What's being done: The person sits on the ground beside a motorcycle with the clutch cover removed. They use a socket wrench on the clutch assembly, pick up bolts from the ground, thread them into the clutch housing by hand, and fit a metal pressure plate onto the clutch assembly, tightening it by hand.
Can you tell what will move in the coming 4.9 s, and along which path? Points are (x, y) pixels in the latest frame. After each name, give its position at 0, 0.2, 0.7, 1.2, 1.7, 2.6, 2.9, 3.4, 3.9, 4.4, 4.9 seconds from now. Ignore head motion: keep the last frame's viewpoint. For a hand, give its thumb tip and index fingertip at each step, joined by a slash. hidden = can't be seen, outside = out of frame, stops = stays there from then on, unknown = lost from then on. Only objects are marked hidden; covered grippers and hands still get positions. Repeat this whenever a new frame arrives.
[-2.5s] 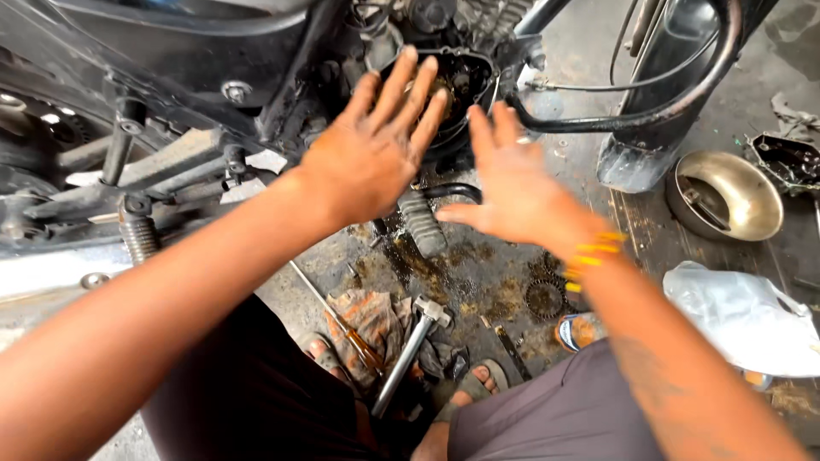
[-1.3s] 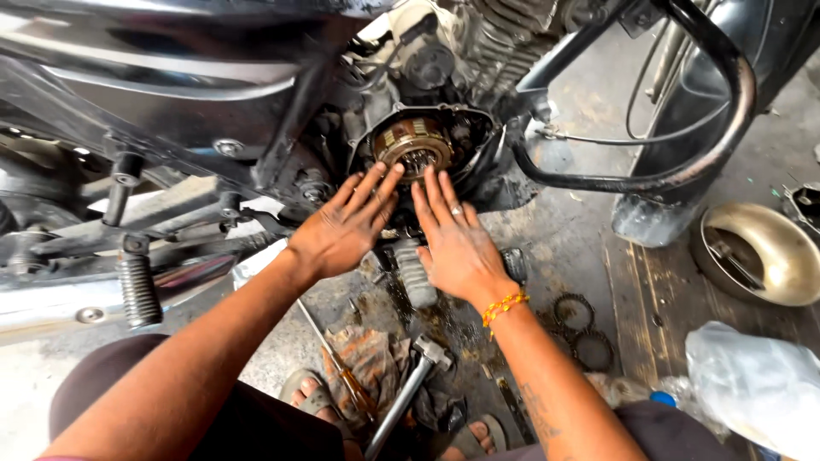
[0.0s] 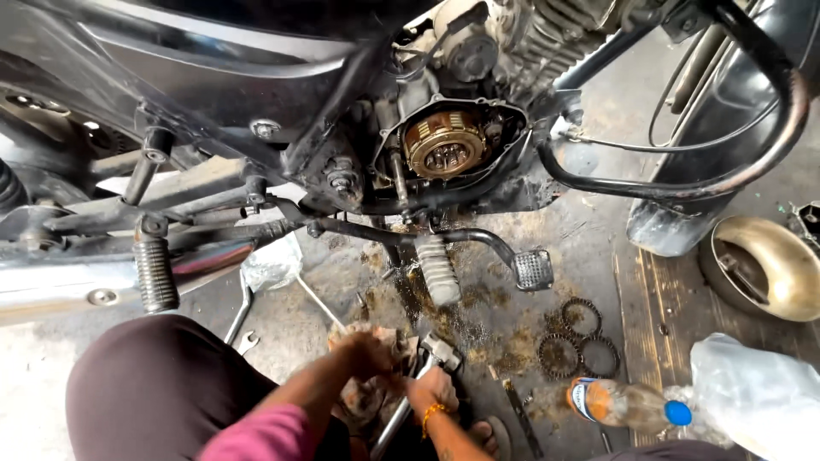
long screwdriver with amber handle: (346, 336) (416, 337) (611, 278) (602, 271) (612, 306) (600, 296) (594, 294) (583, 298) (594, 292) (597, 287) (598, 282)
steel hammer: (410, 394) (424, 414) (527, 359) (688, 454) outside outside outside outside outside outside outside
left hand: (375, 373)/(385, 370) (444, 369)/(460, 356) (667, 316)/(681, 282) (661, 277)/(638, 245) (653, 313)/(751, 278) (652, 306)/(635, 284) (633, 330)/(629, 295) (620, 332)/(626, 307) (616, 322)/(615, 298) (664, 301)/(629, 283) (630, 298)/(652, 279)
right hand: (405, 375)/(424, 377) (417, 365)/(424, 368) (544, 316)/(546, 336) (753, 391)/(722, 422) outside outside outside outside outside outside outside

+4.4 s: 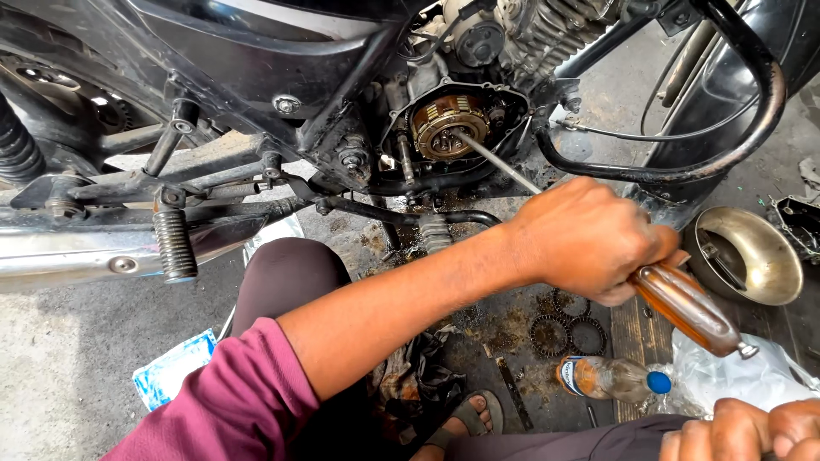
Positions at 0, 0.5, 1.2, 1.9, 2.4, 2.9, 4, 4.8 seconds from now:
long screwdriver with amber handle: (610, 251) (609, 246) (606, 242) (597, 236) (600, 228) (541, 276) (365, 301) hidden
steel hammer: (791, 458) (800, 457) (779, 386) hidden hidden (689, 415) (416, 342) hidden
left hand: (665, 270)/(634, 255) (634, 269)/(655, 251) (628, 257)/(633, 236) (619, 250)/(631, 231) (624, 241)/(627, 217) (574, 283)/(585, 255) (394, 329)/(394, 324) (396, 302)/(395, 296)
right hand: (775, 430)/(760, 444) (781, 422)/(755, 448) (780, 378)/(762, 416) outside unknown

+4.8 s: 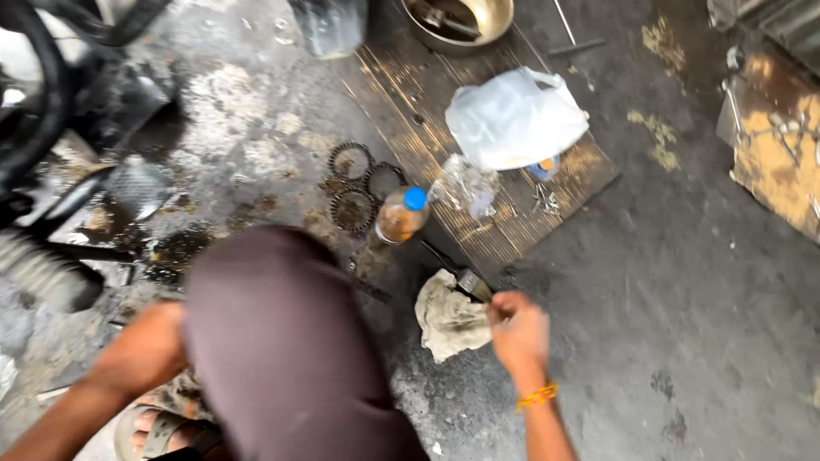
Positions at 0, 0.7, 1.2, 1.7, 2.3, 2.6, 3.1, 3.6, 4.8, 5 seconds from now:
white plastic bag: (516, 119) (516, 119) (516, 119) (516, 119) (525, 97) (529, 115) stops
off-white cloth rag: (448, 316) (467, 307) (456, 294) (456, 294) (456, 294) (456, 294) (456, 294) (456, 294) hidden hidden
crumpled clear plastic packet: (464, 187) (464, 187) (464, 187) (473, 187) (486, 170) (486, 170) (486, 170) (475, 218) hidden hidden
left hand: (200, 343)/(197, 335) (299, 140)/(280, 140) (382, 135)/(353, 125) (358, 138)/(324, 141) (389, 143)/(363, 147) (390, 145)/(363, 155) (390, 141)/(366, 137) (380, 140)/(364, 127) outside outside
right hand: (485, 307)/(496, 300) (442, 318)/(450, 318) (454, 225)/(475, 224) (475, 190)/(489, 183) (537, 119)/(544, 125) (541, 132)/(544, 134) (502, 162)/(506, 158) (466, 225)/(491, 211) unknown

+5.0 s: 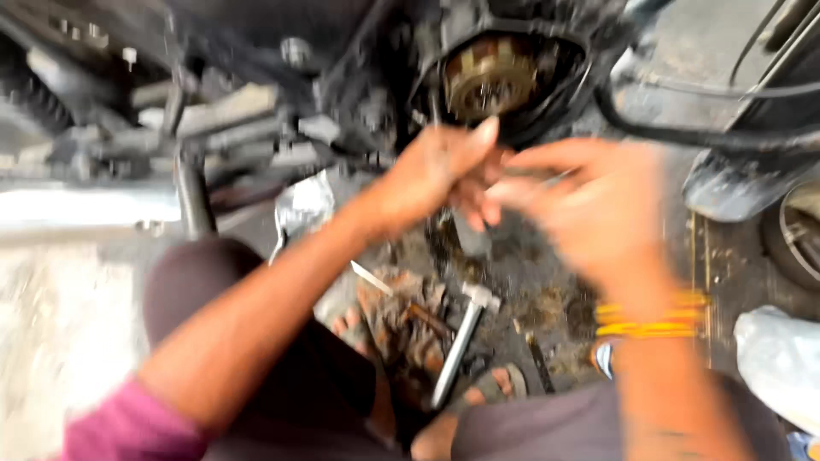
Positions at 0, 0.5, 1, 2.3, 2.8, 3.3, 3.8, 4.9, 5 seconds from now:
bunch of small coil springs: hidden (457, 180) (462, 175) (460, 157) (459, 182) (463, 181) (466, 177) (457, 174) (453, 175)
small steel coil spring: hidden (475, 174) (481, 166) (540, 136) (518, 150) (499, 162) (485, 166) (543, 139) (549, 136)
left hand: (497, 146)/(505, 186) (465, 161)/(479, 178) (471, 155)/(482, 172) (460, 137)/(463, 168) (470, 144)/(478, 164) (468, 150)/(478, 168) (474, 152)/(482, 165) (465, 141)/(460, 175) (458, 140)/(450, 167)
right hand: (512, 192)/(531, 164) (478, 183)/(476, 171) (488, 170)/(489, 161) (537, 131)/(531, 156) (483, 167)/(490, 153) (506, 153)/(510, 137) (514, 147)/(516, 137) (549, 123)/(533, 158) (567, 117)/(551, 147)

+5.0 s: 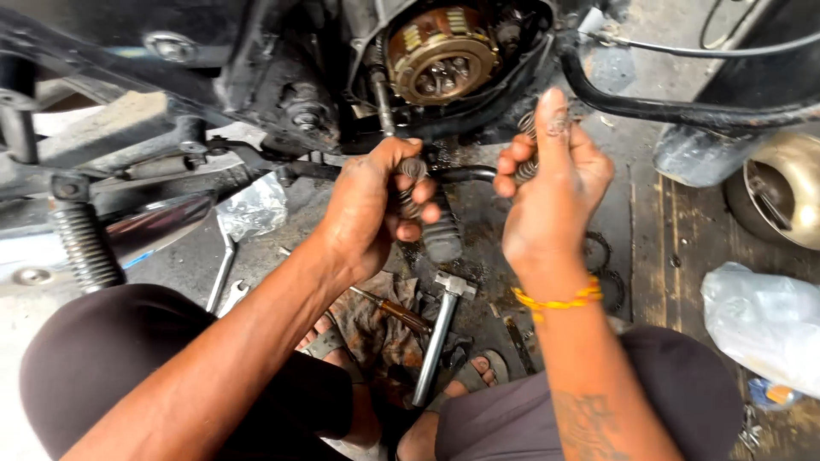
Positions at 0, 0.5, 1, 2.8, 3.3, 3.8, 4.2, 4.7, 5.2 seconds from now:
crumpled clear plastic packet: hidden hidden hidden (637, 426) (624, 411) outside outside hidden hidden
bunch of small coil springs: (409, 186) (394, 169) (417, 200) hidden hidden hidden (785, 373) (665, 270) (358, 149)
small steel coil spring: (527, 128) (469, 148) (451, 187) hidden hidden hidden hidden hidden hidden
small steel coil spring: hidden hidden hidden hidden hidden (622, 416) (618, 411) (613, 404) (574, 325)
left hand: (410, 139)/(404, 175) (387, 135)/(412, 148) (409, 142)/(431, 171) unknown
right hand: (549, 103)/(529, 142) (489, 149)/(484, 138) (435, 193)/(443, 170) outside (613, 436)/(659, 440) outside outside (604, 397)/(612, 394) unknown

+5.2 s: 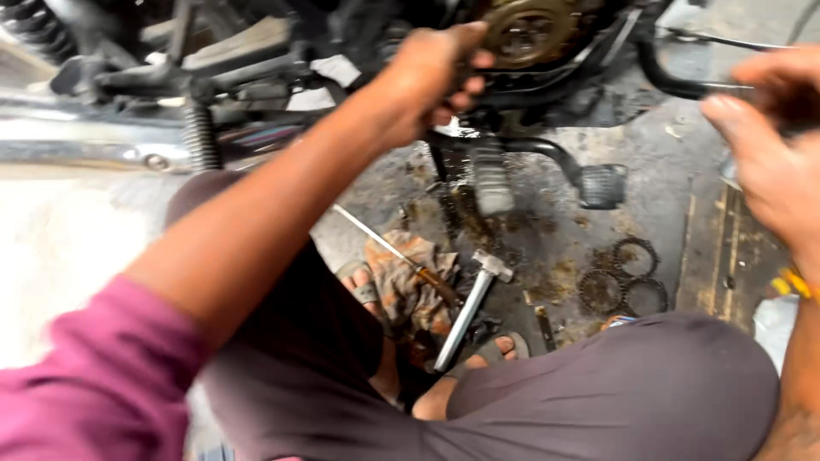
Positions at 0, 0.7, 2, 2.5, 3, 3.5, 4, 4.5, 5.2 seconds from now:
bunch of small coil springs: (459, 74) (489, 100) (488, 100) (486, 105) (490, 100) (486, 104) (479, 93) (483, 102) (479, 74)
small steel coil spring: (602, 303) (542, 45) (537, 28) stops
left hand: (476, 33)/(478, 70) (519, 53)/(507, 101) (497, 68)/(504, 92) (497, 63)/(499, 92) (503, 39)/(503, 89) (495, 76)/(501, 85) (484, 59)/(489, 71) (487, 62)/(498, 81) (474, 41)/(479, 74)

